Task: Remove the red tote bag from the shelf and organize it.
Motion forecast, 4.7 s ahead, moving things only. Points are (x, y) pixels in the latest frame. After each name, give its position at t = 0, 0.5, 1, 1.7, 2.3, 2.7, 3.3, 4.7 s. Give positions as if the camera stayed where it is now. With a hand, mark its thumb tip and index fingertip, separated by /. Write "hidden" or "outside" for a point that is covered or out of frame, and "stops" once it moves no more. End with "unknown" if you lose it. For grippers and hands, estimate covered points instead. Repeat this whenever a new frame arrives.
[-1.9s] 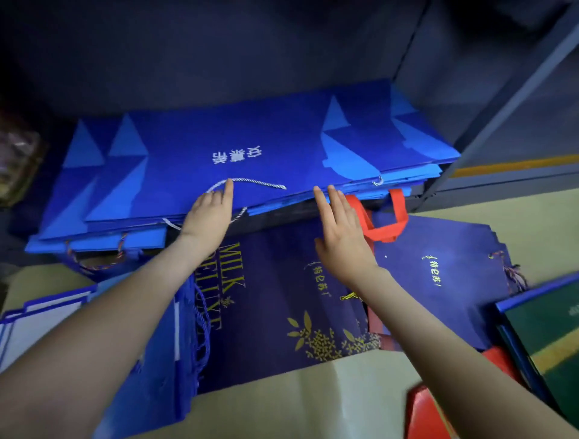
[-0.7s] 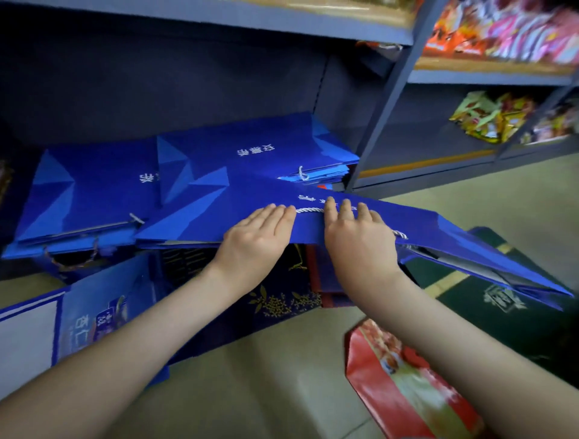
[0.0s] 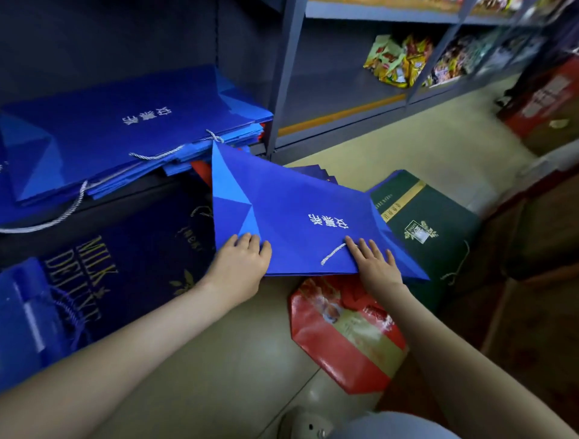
royal blue paper bags with white rope handles: (308, 217) (349, 212) (376, 210) (405, 214) (355, 212) stops
royal blue paper bags with white rope handles: (140, 116) (140, 116) (140, 116) (140, 116) (140, 116) (150, 119) (162, 148) (315, 234)
left hand: (240, 282)/(251, 246) (294, 249)/(295, 256) (320, 232)/(321, 231) (352, 252)/(370, 245) (238, 195)/(250, 168) (114, 184)/(107, 150) (105, 196)/(120, 182) (258, 266)/(261, 275)
right hand: (367, 267)/(351, 233) (298, 271)/(306, 226) (364, 284)/(363, 247) (414, 292)/(415, 261) (286, 209)/(287, 172) (205, 190)/(192, 152) (198, 169)/(179, 144) (366, 286)/(367, 231)

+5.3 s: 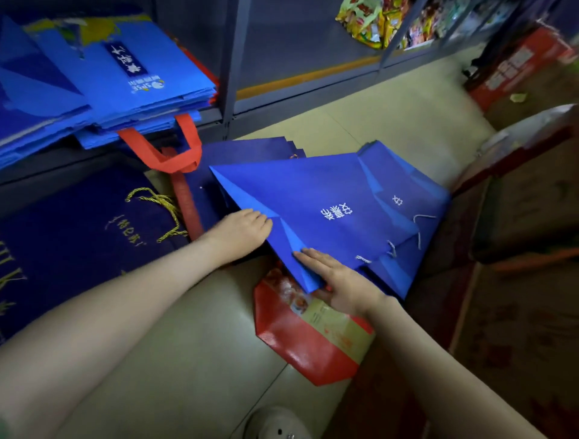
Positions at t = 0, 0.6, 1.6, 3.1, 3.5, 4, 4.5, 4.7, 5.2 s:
royal blue paper bags with white rope handles: (312, 208) (370, 194) (422, 205) (422, 205) (422, 205) (422, 205) (422, 205) (422, 205) hidden
royal blue paper bags with white rope handles: (27, 95) (27, 95) (27, 95) (175, 181) (215, 203) (294, 233) (338, 216) (373, 215) (416, 194)
left hand: (252, 226)/(250, 228) (288, 258)/(305, 233) (94, 193)/(86, 137) (152, 241)/(174, 208) (136, 242)/(143, 226) (222, 267)/(238, 239) (280, 236)/(281, 235) (291, 243)/(300, 233) (283, 269)/(295, 237)
right hand: (306, 287)/(298, 250) (370, 263)/(366, 235) (233, 202)/(221, 164) (319, 209)/(303, 181) (312, 256)/(300, 205) (315, 255)/(294, 229) (288, 260)/(297, 216) (350, 266)/(335, 226) (349, 273)/(347, 236)

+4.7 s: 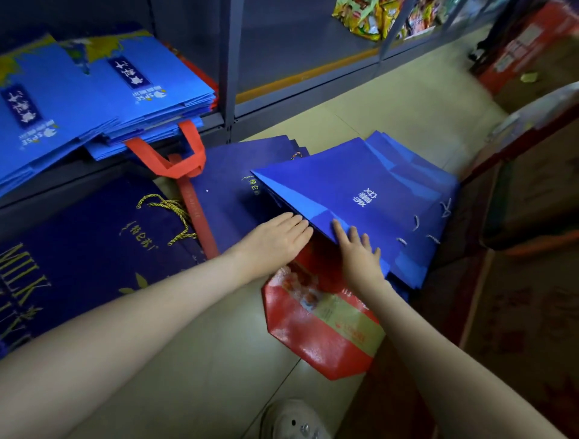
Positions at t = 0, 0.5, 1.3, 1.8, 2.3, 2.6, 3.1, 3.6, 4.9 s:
royal blue paper bags with white rope handles: (344, 195) (383, 194) (343, 195) stops
navy paper bag with red stripe: outside outside outside outside outside outside outside (126, 319) (155, 249)
left hand: (294, 238)/(302, 228) (289, 265)/(300, 233) (234, 231)/(239, 203) outside outside outside (79, 348)/(76, 254) (135, 245)/(130, 210) (199, 293)/(165, 232)
right hand: (355, 258)/(338, 219) (356, 266)/(352, 229) (311, 222)/(314, 193) (109, 200)/(82, 156) (43, 216)/(29, 175) outside (157, 200)/(129, 137) (203, 243)/(145, 222) (217, 271)/(182, 265)

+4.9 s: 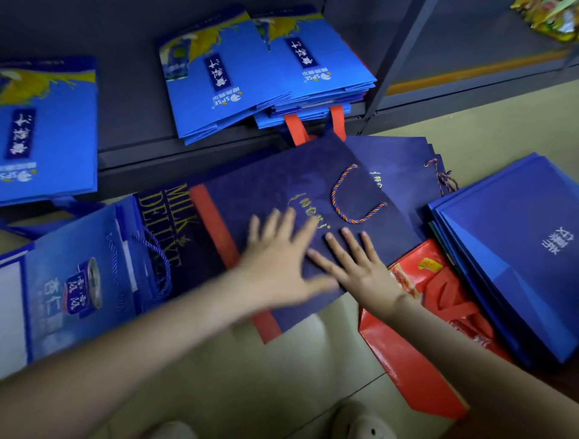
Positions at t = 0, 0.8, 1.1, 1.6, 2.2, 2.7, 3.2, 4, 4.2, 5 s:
navy paper bag with red stripe: (303, 222) (378, 185) (378, 186) (370, 180) stops
blue and yellow pear juice tote bag: (36, 131) (36, 131) (36, 131) (36, 131) (99, 142) (199, 151) (194, 244) (135, 223) (135, 235) (29, 303)
left hand: (330, 274)/(311, 208) (352, 243)/(343, 204) (351, 246)/(353, 214) (143, 175)/(120, 126) (81, 177)/(94, 158) (190, 198)/(172, 129) (176, 173)/(166, 169) (120, 300)/(98, 232) (68, 314)/(77, 265) (131, 214)/(82, 157)
right hand: (340, 259)/(313, 243) (400, 227)/(390, 190) (367, 247)/(385, 196) (255, 191)/(243, 133) (132, 157)/(153, 108) (235, 176)/(215, 114) (253, 217)/(209, 180) (174, 255)/(112, 242) (183, 276)/(117, 260) (222, 152)/(185, 104)

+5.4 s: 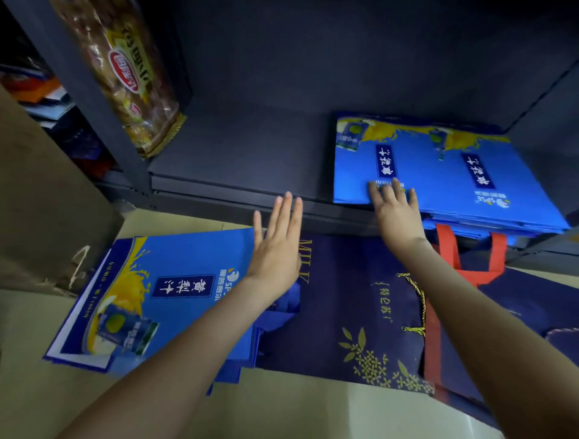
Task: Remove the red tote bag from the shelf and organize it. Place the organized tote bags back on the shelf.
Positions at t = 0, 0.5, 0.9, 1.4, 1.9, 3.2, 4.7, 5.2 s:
blue and yellow pear juice tote bags: (385, 163) (220, 258) (170, 312) (181, 301) stops
stack of blue and yellow pear juice tote bags: (479, 172) (479, 172) (479, 172) (479, 176) (490, 176) (249, 234) (148, 287) (170, 310)
left hand: (287, 250)/(294, 195) (185, 291)/(227, 265) (216, 398)/(204, 313) (337, 251)/(345, 206) (364, 255)/(382, 211) (251, 286)/(269, 267) (105, 328)/(122, 300) (186, 407)/(189, 343)
right hand: (393, 210)/(378, 179) (313, 281)/(281, 273) (298, 303)/(256, 278) (413, 223)/(448, 190) (459, 206)/(471, 198) (366, 304)/(327, 270) (217, 281)/(206, 264) (253, 367)/(229, 317)

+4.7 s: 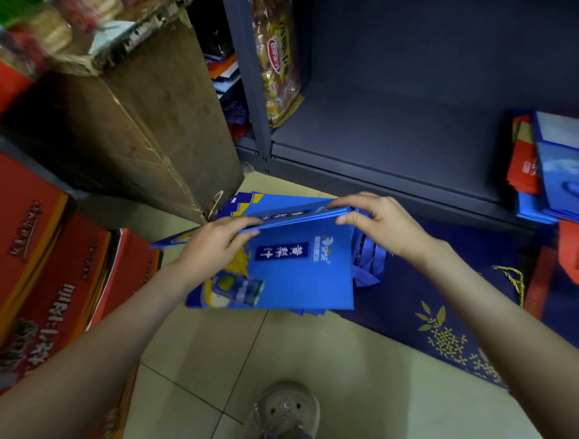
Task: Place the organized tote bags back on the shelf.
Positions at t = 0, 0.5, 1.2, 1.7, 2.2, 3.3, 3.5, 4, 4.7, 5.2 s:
blue and yellow pear juice tote bag: hidden hidden hidden hidden hidden (324, 263) (324, 263) hidden hidden (337, 185)
blue and yellow pear juice tote bags: (276, 258) (276, 258) (276, 258) (276, 258) (276, 258) (276, 258) (276, 258) (276, 258) (276, 258) (221, 272)
stack of blue and yellow pear juice tote bags: (271, 220) (279, 245) (275, 242) (275, 242) (275, 242) (271, 187) (268, 205) (284, 231) (282, 230) (262, 204)
light blue paper bag with white base: (561, 167) (561, 167) (561, 167) outside (508, 201) (507, 286) (483, 303) (473, 291) (530, 297) (473, 299)
left hand: (257, 230)/(261, 220) (296, 302)/(293, 269) (431, 229)/(444, 198) (433, 237)/(452, 206) (403, 184)/(420, 184) (278, 205)/(274, 182) (301, 247)/(298, 211) (343, 318)/(360, 275) (329, 294)/(337, 284) (308, 238)/(323, 209)
right hand: (334, 215)/(326, 203) (341, 299)/(326, 257) (517, 218)/(564, 183) (575, 253)/(578, 218) (563, 274)/(545, 248) (555, 343)/(488, 269) (533, 350)/(452, 284) (435, 365)/(423, 294) (532, 378)/(473, 302) (499, 361)/(451, 300)

